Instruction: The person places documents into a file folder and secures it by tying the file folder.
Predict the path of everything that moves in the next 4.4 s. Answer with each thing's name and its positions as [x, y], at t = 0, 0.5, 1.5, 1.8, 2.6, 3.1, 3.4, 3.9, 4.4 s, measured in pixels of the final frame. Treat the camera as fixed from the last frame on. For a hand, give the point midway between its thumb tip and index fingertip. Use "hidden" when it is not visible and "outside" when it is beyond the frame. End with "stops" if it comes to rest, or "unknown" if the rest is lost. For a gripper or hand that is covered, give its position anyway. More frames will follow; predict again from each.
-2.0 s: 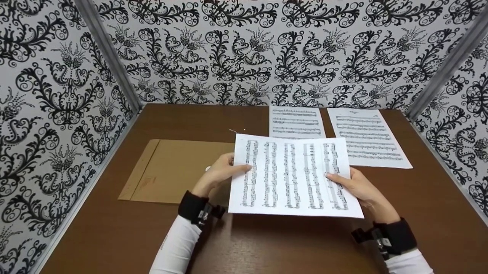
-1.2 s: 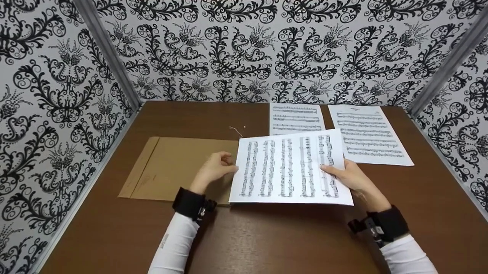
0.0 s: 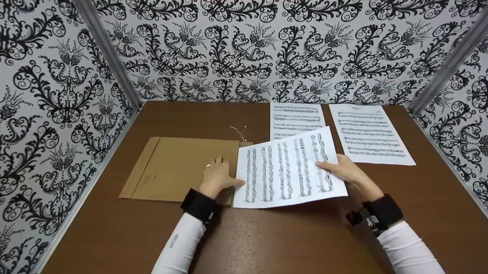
sheet of music: [289, 170] [285, 167] [281, 163] [276, 165] [266, 167] [261, 167] [257, 167] [254, 167] [251, 168]
right hand: [317, 164] [312, 163] [309, 164] [304, 166] [285, 164] [275, 165] [268, 164] [262, 164] [256, 163]

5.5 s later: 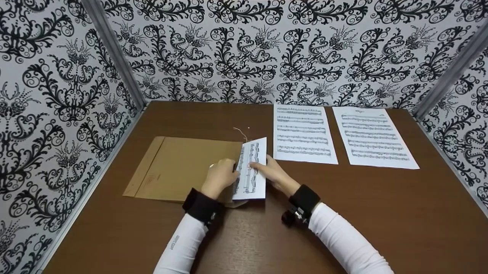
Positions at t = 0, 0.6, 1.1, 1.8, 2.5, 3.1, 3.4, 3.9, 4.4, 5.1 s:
sheet of music: [250, 170] [249, 169] [245, 169] [243, 170] [240, 170] hidden hidden hidden hidden hidden
right hand: [253, 162] [261, 170] [253, 173] [246, 175] [239, 176] [234, 176] [231, 176] [232, 177] [244, 176] [273, 170]

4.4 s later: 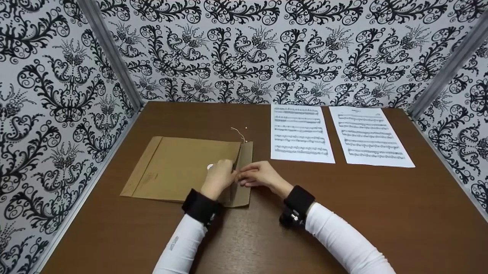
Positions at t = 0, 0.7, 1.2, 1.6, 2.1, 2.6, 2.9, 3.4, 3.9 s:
sheet of music: [300, 132] [300, 132] [300, 132] [300, 132] [300, 133] [301, 136] [301, 140] [304, 150] [307, 159]
left hand: [236, 173] [240, 175] [263, 164] [281, 174] [281, 172] [282, 178] [284, 185] [286, 199] [287, 210]
right hand: [241, 175] [271, 169] [310, 163] [321, 165] [321, 170] [324, 176] [326, 182] [332, 197] [336, 210]

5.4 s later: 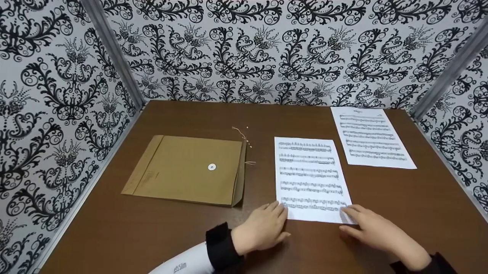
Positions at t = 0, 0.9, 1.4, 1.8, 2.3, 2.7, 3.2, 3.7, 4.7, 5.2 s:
sheet of music: [311, 177] [312, 178] [311, 178] [312, 178] [313, 179] [313, 179] [314, 179] [315, 169] [314, 155] [303, 156]
left hand: [290, 223] [284, 205] [284, 205] unknown
right hand: [342, 222] [344, 182] [340, 173] [338, 172] [343, 168] [341, 166] [341, 171] [346, 164] [344, 157] [331, 160]

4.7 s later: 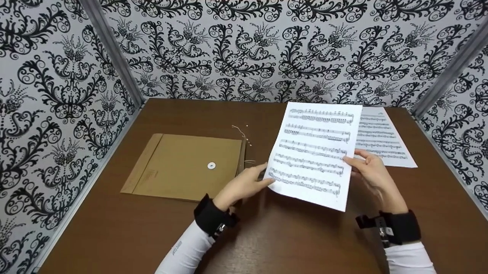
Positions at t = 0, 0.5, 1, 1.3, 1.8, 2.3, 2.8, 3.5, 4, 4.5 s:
sheet of music: [314, 154] [303, 155] [298, 159] [294, 162] [290, 166] [292, 156] [296, 147] [289, 151] [289, 161] [293, 169]
left hand: [277, 176] [261, 163] [249, 159] [244, 159] [241, 161] [242, 151] [257, 157] [252, 152] [252, 158] [257, 163]
right hand: [345, 156] [331, 159] [338, 155] [344, 153] [339, 157] [346, 153] [349, 151] [339, 158] [340, 161] unknown

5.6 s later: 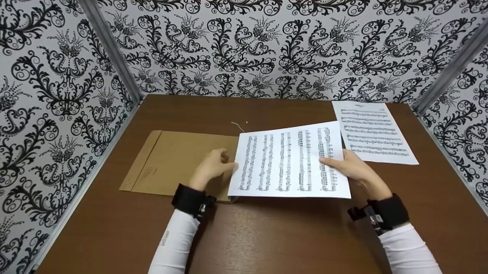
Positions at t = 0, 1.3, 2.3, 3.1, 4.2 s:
left hand: [234, 160] [239, 170] [238, 172] [237, 171] [233, 168]
right hand: [321, 160] [318, 160] [318, 161] [316, 163] [313, 166]

